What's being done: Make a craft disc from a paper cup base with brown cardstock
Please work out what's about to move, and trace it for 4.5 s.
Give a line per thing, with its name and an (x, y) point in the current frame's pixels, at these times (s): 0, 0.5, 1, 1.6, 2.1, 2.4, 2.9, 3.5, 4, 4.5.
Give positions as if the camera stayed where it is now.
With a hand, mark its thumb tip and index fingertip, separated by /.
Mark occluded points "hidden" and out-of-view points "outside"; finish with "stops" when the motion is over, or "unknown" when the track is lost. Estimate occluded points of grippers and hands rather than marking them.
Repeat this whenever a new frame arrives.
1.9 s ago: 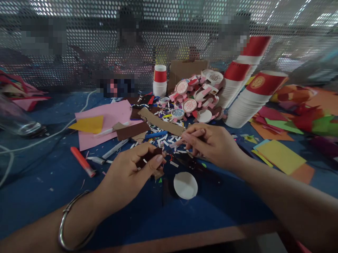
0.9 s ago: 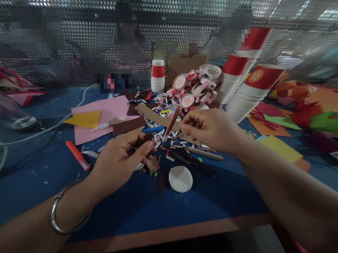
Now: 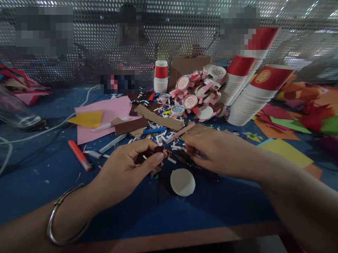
dark brown cardstock strip: (157, 150) (165, 158) (150, 151) (156, 150) (157, 151) (157, 151) (157, 152) (155, 150) (157, 151) (157, 152)
white marker pen: (182, 149) (169, 143) (179, 161) (199, 162) (195, 161) (193, 166) (195, 163) (197, 165) (195, 165) (199, 166)
left hand: (165, 155)/(165, 160) (170, 156)/(170, 164) (159, 143)/(161, 146) (166, 152)/(166, 159) (167, 155)/(169, 161) (167, 154)/(169, 163) (166, 156)/(167, 164) (164, 155)/(167, 159) (166, 155)/(168, 163) (167, 157)/(168, 164)
right hand: (194, 153)/(193, 155) (181, 151)/(178, 152) (177, 150)/(156, 143) (177, 158)/(169, 153) (176, 159)/(168, 153) (173, 162)/(165, 159) (175, 159)/(167, 154) (177, 157)/(168, 156) (176, 160)/(169, 160) (177, 158)/(168, 162)

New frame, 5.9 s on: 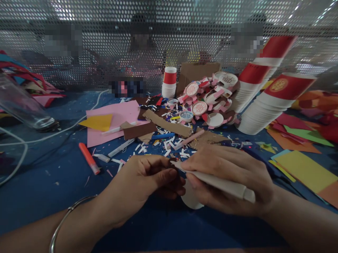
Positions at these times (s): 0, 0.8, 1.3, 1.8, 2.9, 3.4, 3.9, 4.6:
dark brown cardstock strip: (172, 165) (171, 163) (172, 164) (166, 156) (153, 140) (150, 137) (153, 139) (152, 140)
white marker pen: (215, 181) (222, 179) (221, 186) (224, 152) hidden (209, 162) (209, 162) hidden
left hand: (182, 171)/(182, 178) (180, 168)/(180, 175) (182, 171)/(184, 178) (173, 160)/(172, 150) (161, 146)/(157, 140) (158, 142)/(152, 138) (161, 145)/(155, 137) (163, 145)/(157, 134)
right hand: (191, 174)/(186, 173) (195, 170)/(187, 171) (195, 177)/(187, 178) (202, 149)/(195, 146) unknown

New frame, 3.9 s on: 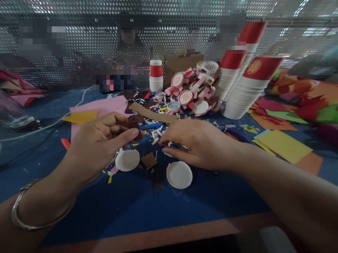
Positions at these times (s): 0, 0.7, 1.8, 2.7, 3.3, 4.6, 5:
dark brown cardstock strip: (134, 124) (134, 126) (146, 140) (150, 138) (164, 129) (162, 130) (162, 132)
small tan cardboard piece: (149, 161) (150, 163) (151, 155) (156, 155) (170, 169) (177, 175) (181, 178)
left hand: (141, 129)/(137, 123) (145, 130)/(139, 121) (156, 148)/(150, 148) (160, 151)/(158, 141) (173, 163)/(164, 160) (177, 180)/(177, 172) (178, 176)/(185, 180)
right hand: (166, 148)/(163, 146) (156, 162)/(157, 161) (152, 141)/(152, 141) (155, 141)/(157, 142) (165, 127)/(169, 128) (166, 130)/(169, 132) (165, 132)/(167, 135)

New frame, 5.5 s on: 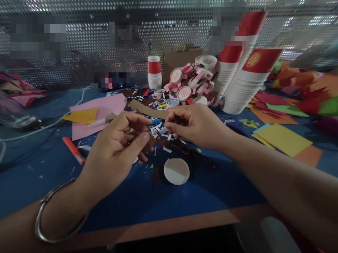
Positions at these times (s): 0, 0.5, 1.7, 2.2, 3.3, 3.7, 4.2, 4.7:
dark brown cardstock strip: (170, 131) hidden (158, 141) (158, 141) (158, 141) hidden hidden hidden
small tan cardboard piece: (148, 143) (149, 142) (143, 131) (146, 131) (148, 134) (147, 137) (146, 143) (147, 138)
dark thread snips: (192, 153) (192, 153) (178, 148) (181, 142) (158, 125) (156, 132) (156, 132) (161, 122)
left hand: (151, 134)/(150, 125) (161, 141)/(151, 126) (151, 132)/(146, 132) (152, 131)/(145, 135) (150, 129)/(145, 132) (155, 135)/(153, 139) (155, 138)/(152, 142) (147, 132)/(144, 135)
right hand: (166, 126)/(167, 129) (160, 135)/(161, 138) (184, 156)/(193, 155) (184, 141)/(193, 143) (152, 130)/(160, 130) (148, 142)/(158, 142) (148, 140)/(160, 146) (154, 126)/(167, 135)

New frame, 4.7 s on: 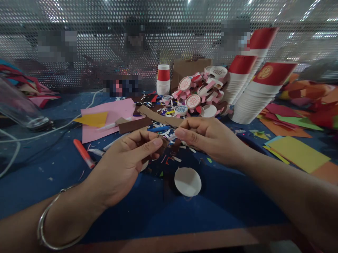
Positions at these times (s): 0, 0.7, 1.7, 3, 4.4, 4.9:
small tan cardboard piece: (163, 145) (165, 153) (168, 151) (170, 154) (167, 163) (166, 168)
dark thread snips: (180, 130) (175, 140) (175, 139) (175, 141) (182, 144) (181, 144)
left hand: (163, 139)/(160, 142) (170, 143)/(170, 142) (172, 145)/(169, 148) (171, 148)/(167, 152) (170, 153)/(165, 159) (175, 157)/(168, 162)
right hand: (172, 134)/(182, 142) (165, 149)/(176, 152) (166, 146)/(174, 154) (166, 146)/(176, 156) (165, 161)/(171, 155) (172, 157)/(174, 158)

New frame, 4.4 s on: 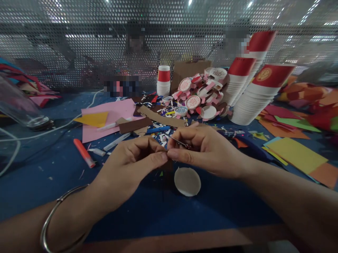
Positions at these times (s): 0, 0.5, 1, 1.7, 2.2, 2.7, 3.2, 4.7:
small tan cardboard piece: (167, 163) (167, 167) (162, 179) (167, 150) (165, 149) (163, 151) (163, 146) (166, 154)
dark thread snips: (183, 144) (181, 144) (180, 162) (189, 127) (173, 140) (170, 143) (171, 143) (179, 154)
left hand: (170, 152)/(166, 159) (175, 156)/(168, 162) (175, 164)/(166, 162) (170, 148)/(163, 147) (165, 140)/(165, 141) (168, 145)/(167, 148) (172, 145)/(169, 149) (184, 153)/(176, 160)
right hand: (165, 161)/(171, 155) (172, 157)/(174, 158) (179, 171)/(179, 170) (177, 137)/(178, 138) (167, 146)/(177, 154) (166, 148)/(177, 160) (165, 148)/(175, 160) (183, 163)/(190, 161)

